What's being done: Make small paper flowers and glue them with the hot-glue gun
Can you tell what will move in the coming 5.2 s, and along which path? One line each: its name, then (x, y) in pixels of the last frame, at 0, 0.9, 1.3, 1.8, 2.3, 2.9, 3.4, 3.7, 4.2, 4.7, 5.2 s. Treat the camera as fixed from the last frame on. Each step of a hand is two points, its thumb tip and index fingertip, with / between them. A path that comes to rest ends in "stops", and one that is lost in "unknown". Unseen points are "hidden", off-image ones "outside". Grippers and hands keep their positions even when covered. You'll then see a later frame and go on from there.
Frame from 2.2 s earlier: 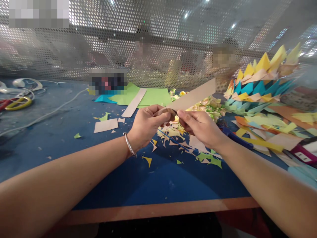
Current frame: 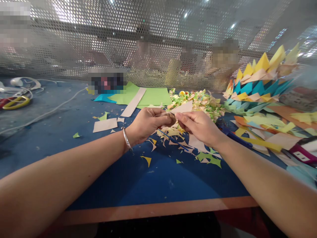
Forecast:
peach paper strip: (182, 108) (164, 111) (156, 112) (154, 108) (153, 107) (154, 108) (155, 108) (155, 108) (156, 107) (157, 106) (161, 104)
small metal snips: (174, 116) (183, 111) (189, 107) (177, 113) (176, 114) hidden hidden hidden hidden hidden (175, 114)
left hand: (175, 121)/(172, 125) (177, 121)/(173, 121) (178, 115)/(176, 117) (174, 114)/(172, 120) (174, 115)/(172, 120) (174, 115)/(171, 120) (175, 116)/(174, 121) (175, 117)/(174, 121) (174, 116)/(172, 121) stops
right hand: (176, 114)/(186, 130) (171, 120)/(177, 123) (176, 115)/(184, 120) (178, 113)/(189, 126) (176, 116)/(185, 129) (177, 113)/(185, 128) (177, 115)/(185, 129) (177, 115)/(187, 129) (177, 115)/(188, 128) stops

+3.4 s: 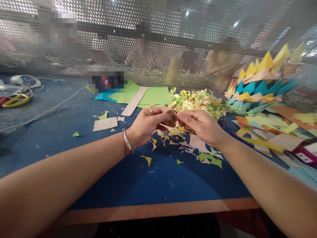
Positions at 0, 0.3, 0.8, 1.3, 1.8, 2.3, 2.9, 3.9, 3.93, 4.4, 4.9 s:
peach paper strip: (156, 108) (156, 108) (157, 106) (158, 105) (162, 104) (170, 102) (171, 105) (175, 105) (175, 105) (177, 108) (177, 111)
left hand: (176, 116)/(175, 120) (176, 117)/(175, 121) (175, 116)/(173, 121) (176, 117)/(174, 121) (175, 118)/(173, 123) (175, 117)/(173, 119) (174, 118)/(174, 121) (173, 119)/(174, 121) (173, 119)/(174, 121) (174, 120)/(175, 123) (173, 122)/(176, 124)

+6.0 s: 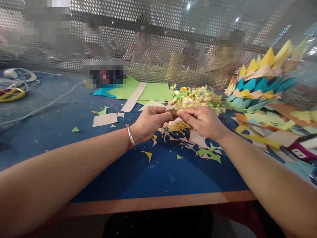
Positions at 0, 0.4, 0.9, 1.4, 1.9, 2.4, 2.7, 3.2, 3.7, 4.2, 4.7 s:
peach paper strip: (180, 109) (181, 109) (182, 109) (184, 110) (184, 112) (184, 112) (184, 112) (184, 113) (184, 114) (187, 111) hidden
brown cardboard disc: (171, 114) (171, 114) (170, 115) (170, 115) (169, 117) (169, 118) (169, 118) (170, 120) (169, 121) stops
left hand: (174, 118)/(178, 120) (174, 118)/(179, 120) (174, 120)/(179, 121) (176, 120)/(179, 121) (172, 122)/(172, 125) (171, 124)/(170, 128) (173, 124)/(174, 127) (172, 125)/(175, 128) (171, 126)/(174, 130) stops
right hand: (177, 114)/(188, 126) (176, 116)/(187, 127) (176, 117)/(187, 127) stops

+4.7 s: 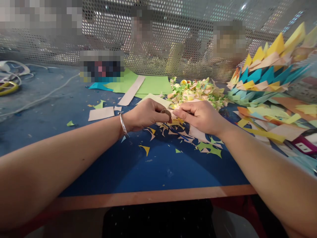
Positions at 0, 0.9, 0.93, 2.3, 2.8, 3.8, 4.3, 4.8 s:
brown cardboard disc: (166, 115) (169, 115) (169, 115) (169, 127) stops
small metal snips: (174, 111) (175, 106) (175, 106) (174, 118) (174, 114) (177, 110) (178, 109) (186, 103)
left hand: (169, 121)/(171, 124) (176, 121)/(175, 121) (175, 121)/(175, 119) (174, 137)/(169, 117) (173, 137)/(173, 113) (170, 129)/(164, 119) (161, 124)/(163, 123) (143, 111)/(143, 111)
right hand: (173, 112)/(191, 120) (172, 117)/(177, 117) (172, 117)/(177, 117) (169, 124)/(173, 128) (170, 120)/(180, 123) (173, 115)/(183, 120) (173, 113)/(182, 119) (178, 105)/(184, 113)

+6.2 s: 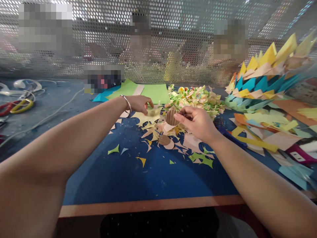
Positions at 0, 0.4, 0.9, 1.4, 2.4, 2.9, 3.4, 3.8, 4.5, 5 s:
brown cardboard disc: (171, 117) (172, 117) (171, 119) (163, 126) (161, 131) (161, 130) (157, 125) (154, 121) stops
small metal snips: (182, 114) (183, 113) (178, 117) (168, 126) (171, 126) (170, 125) (176, 116) (172, 114) (168, 117) (168, 117)
pale yellow paper sheet: (149, 115) (146, 103) (158, 113) (158, 114) (158, 118) (157, 117) (154, 112) (150, 109) (148, 105) (146, 106)
left hand: (148, 116)/(153, 108) (142, 103)/(138, 101) (157, 120)/(157, 117) (164, 126)/(164, 122) (158, 121)/(165, 119) (162, 125)/(165, 122) (160, 125)/(157, 116) (158, 121)/(156, 115) stops
right hand: (173, 116)/(180, 122) (174, 115)/(182, 121) (172, 121)/(179, 123) (160, 132)/(168, 129) (163, 131)/(164, 126) (163, 131)/(166, 126) (169, 119)/(173, 121) (170, 118)/(171, 124) (166, 121)/(171, 127) (168, 120)/(173, 128)

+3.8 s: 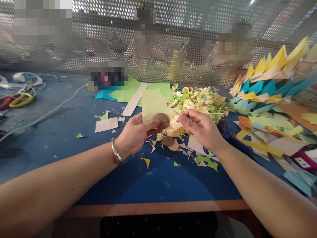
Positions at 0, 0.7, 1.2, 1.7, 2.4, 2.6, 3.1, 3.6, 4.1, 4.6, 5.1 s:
brown cardboard disc: (160, 122) (160, 119) (161, 119) (166, 125) stops
small metal snips: (179, 115) (175, 117) (175, 118) (174, 125) (174, 125) stops
left hand: (164, 122)/(163, 115) (165, 120)/(163, 113) (164, 120)/(164, 113) (170, 126)/(171, 120) (169, 127)/(172, 118) (170, 127)/(171, 120) stops
right hand: (178, 119)/(178, 125) (174, 122)/(177, 128) (176, 121)/(180, 129) (176, 122)/(180, 132) (176, 121)/(183, 133) (176, 121)/(183, 132) (177, 122)/(183, 133) (177, 122)/(185, 134) stops

